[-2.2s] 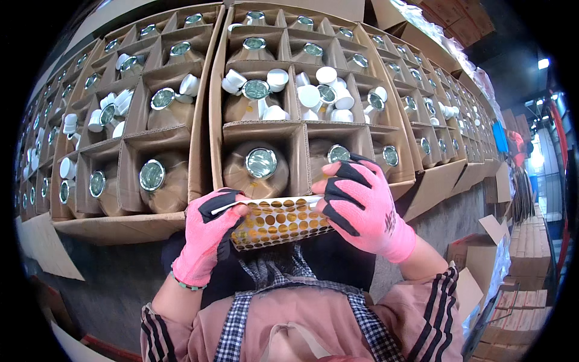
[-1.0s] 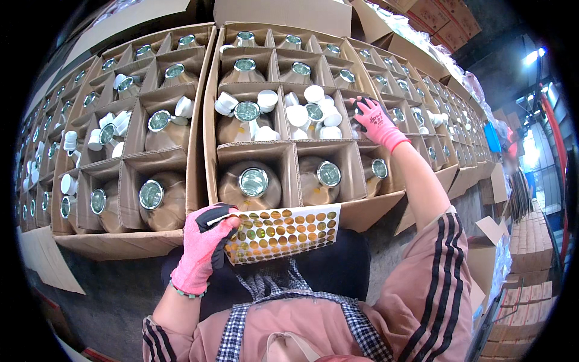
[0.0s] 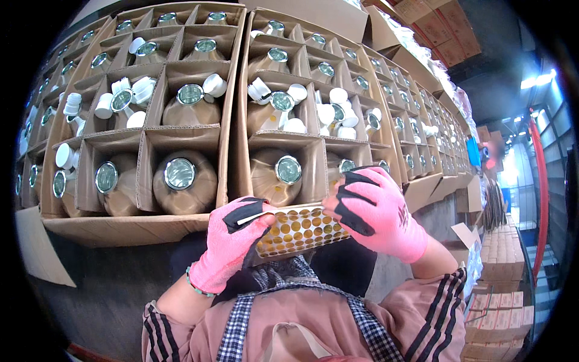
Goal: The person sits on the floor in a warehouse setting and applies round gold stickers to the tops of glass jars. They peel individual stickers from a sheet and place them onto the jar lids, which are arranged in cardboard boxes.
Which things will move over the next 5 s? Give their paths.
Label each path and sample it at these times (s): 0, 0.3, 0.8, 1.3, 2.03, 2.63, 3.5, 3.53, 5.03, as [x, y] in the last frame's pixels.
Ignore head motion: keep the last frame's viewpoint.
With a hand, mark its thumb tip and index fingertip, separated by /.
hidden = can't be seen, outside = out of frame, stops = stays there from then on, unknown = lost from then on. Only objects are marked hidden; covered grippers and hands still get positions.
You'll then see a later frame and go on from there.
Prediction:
sheet of round gold stickers: [299, 229] [278, 233] [289, 236] [346, 202] [352, 177] [333, 169] [343, 166] [342, 166] [328, 168]
left hand: [271, 221]/[270, 211] [251, 219]/[253, 213] [236, 233]/[235, 221] [320, 196]/[314, 190] [321, 169]/[317, 167] [312, 162]/[308, 157] [313, 156]/[309, 156] stops
right hand: [342, 222]/[332, 202] [330, 224]/[317, 208] [389, 92]/[392, 86] [351, 87]/[353, 82] [363, 80]/[365, 72] [360, 157]/[353, 144] [314, 84]/[313, 74] [315, 84]/[313, 74] [349, 154]/[343, 138]

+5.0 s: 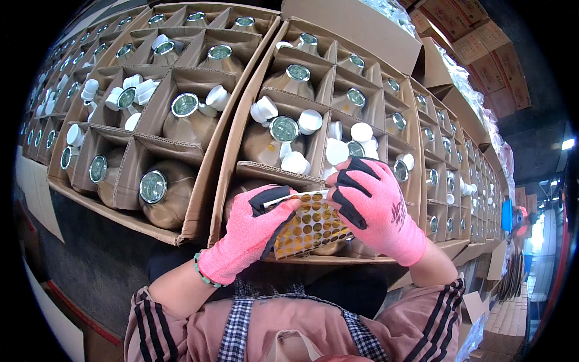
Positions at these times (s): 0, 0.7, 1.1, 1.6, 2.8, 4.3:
sheet of round gold stickers: [309, 225] [331, 221] [329, 219] [313, 225] [307, 229] [332, 231]
left hand: [297, 203]/[296, 199] [305, 202]/[305, 198] [304, 200]/[304, 195] [298, 203]/[296, 197] [298, 210]/[298, 206] [300, 222]/[297, 219]
right hand: [344, 213]/[336, 193] [295, 89]/[295, 81] [294, 81]/[287, 71] [329, 197]/[332, 177] [347, 228]/[334, 212] [388, 95]/[389, 85]

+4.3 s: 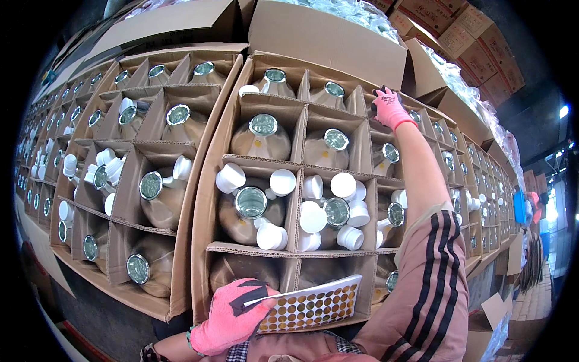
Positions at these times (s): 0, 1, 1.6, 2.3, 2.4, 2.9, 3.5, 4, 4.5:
sheet of round gold stickers: [310, 307] [279, 300] [271, 302] [297, 284] [298, 284] [300, 288] [298, 283] [272, 298] [266, 293]
left hand: [275, 302]/[274, 297] [263, 288]/[264, 277] [252, 282]/[259, 271] [251, 278]/[257, 269] [253, 276]/[257, 268] [256, 282]/[262, 279] [257, 273]/[263, 270] [256, 284]/[262, 268] [251, 281]/[255, 269]
right hand: [376, 118]/[376, 106] [296, 291]/[289, 270] [301, 295]/[279, 280] [337, 88]/[343, 84] [337, 91]/[343, 87] [334, 101]/[332, 92] [337, 82]/[344, 76] [284, 279]/[283, 264] [273, 285]/[272, 271]

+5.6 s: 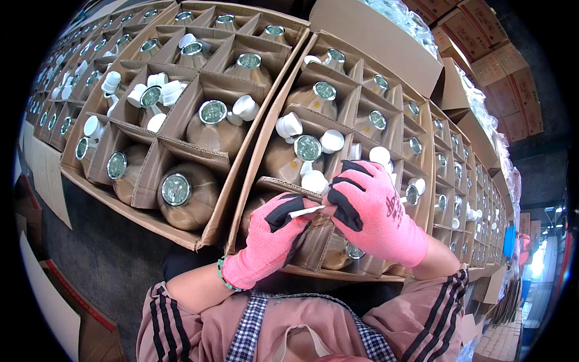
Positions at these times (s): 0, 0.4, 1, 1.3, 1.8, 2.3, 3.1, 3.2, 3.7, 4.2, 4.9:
sheet of round gold stickers: [315, 214] [318, 218] [335, 217] [349, 216] [343, 222] [346, 227] [238, 270] [243, 268] [244, 261] [244, 250] [145, 249]
left hand: [310, 217]/[311, 207] [305, 212]/[306, 203] [303, 210]/[306, 204] [310, 211]/[310, 205] [313, 222]/[313, 217] [312, 225]/[314, 215] [191, 279]/[198, 261] [193, 274]/[197, 254] [180, 221]/[189, 207] [196, 230]/[198, 226] [95, 242]/[106, 233]
right hand: [335, 213]/[335, 201] [338, 213]/[330, 197] [355, 175]/[354, 156] [354, 63]/[358, 60] [339, 71]/[335, 63] [347, 53]/[355, 44] [287, 290]/[287, 273] [282, 284]/[282, 269] [259, 273]/[270, 257] [293, 243]/[262, 234] [214, 268]/[227, 250]

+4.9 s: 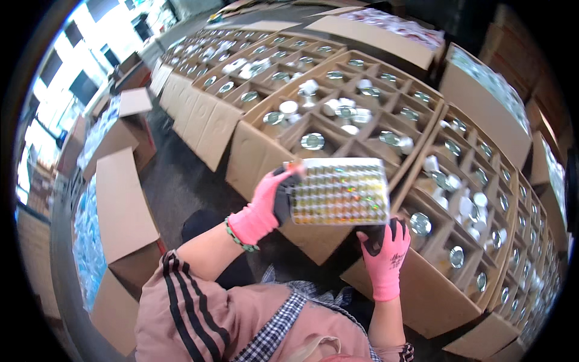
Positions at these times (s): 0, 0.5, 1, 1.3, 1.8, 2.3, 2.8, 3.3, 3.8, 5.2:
sheet of round gold stickers: [339, 191] [303, 159] [291, 147] [270, 169] [266, 141] [228, 123] [305, 147] [303, 147] [293, 164] [279, 193]
left hand: [299, 168]/[308, 169] [290, 141]/[300, 144] [285, 135]/[297, 144] [274, 150]/[285, 159] [234, 116]/[247, 115] [206, 118]/[217, 118] [284, 117]/[294, 118] [292, 134]/[297, 138] [292, 153]/[294, 160] [293, 179]/[299, 190]
right hand: [365, 236]/[384, 221] [370, 231]/[376, 213] [372, 238]/[385, 229] [353, 234]/[365, 223] [323, 199]/[337, 196] [309, 191]/[321, 184] [314, 194]/[327, 188] [343, 161]/[352, 159] [300, 168]/[313, 163] [355, 196]/[357, 189]

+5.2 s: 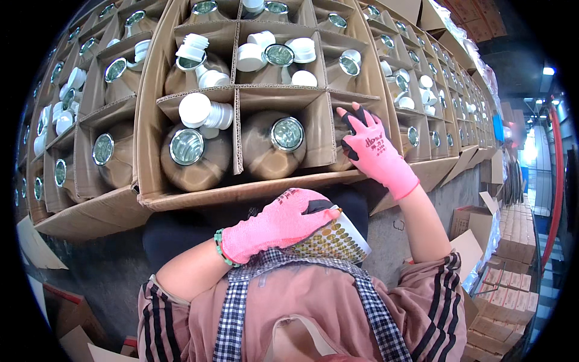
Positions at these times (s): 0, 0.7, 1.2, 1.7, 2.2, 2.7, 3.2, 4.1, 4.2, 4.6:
sheet of round gold stickers: [330, 238] [336, 225] [338, 216] [338, 215] [334, 234] [333, 241] [352, 180] [344, 200] stops
left hand: [341, 216]/[327, 208] [332, 202]/[326, 197] [328, 201]/[325, 195] [328, 200]/[329, 187] [333, 215]/[335, 206] [343, 226]/[345, 204] [306, 165]/[309, 160] [305, 175]/[301, 175] [304, 180]/[299, 179] [299, 182]/[294, 180]
right hand: [353, 154]/[353, 147] [351, 208]/[357, 195] [349, 189]/[353, 179] [346, 185]/[352, 178] [310, 168]/[316, 155] [284, 158]/[278, 148] [408, 210]/[411, 161] [386, 201]/[395, 189] [389, 198]/[400, 182] [391, 200]/[396, 194]

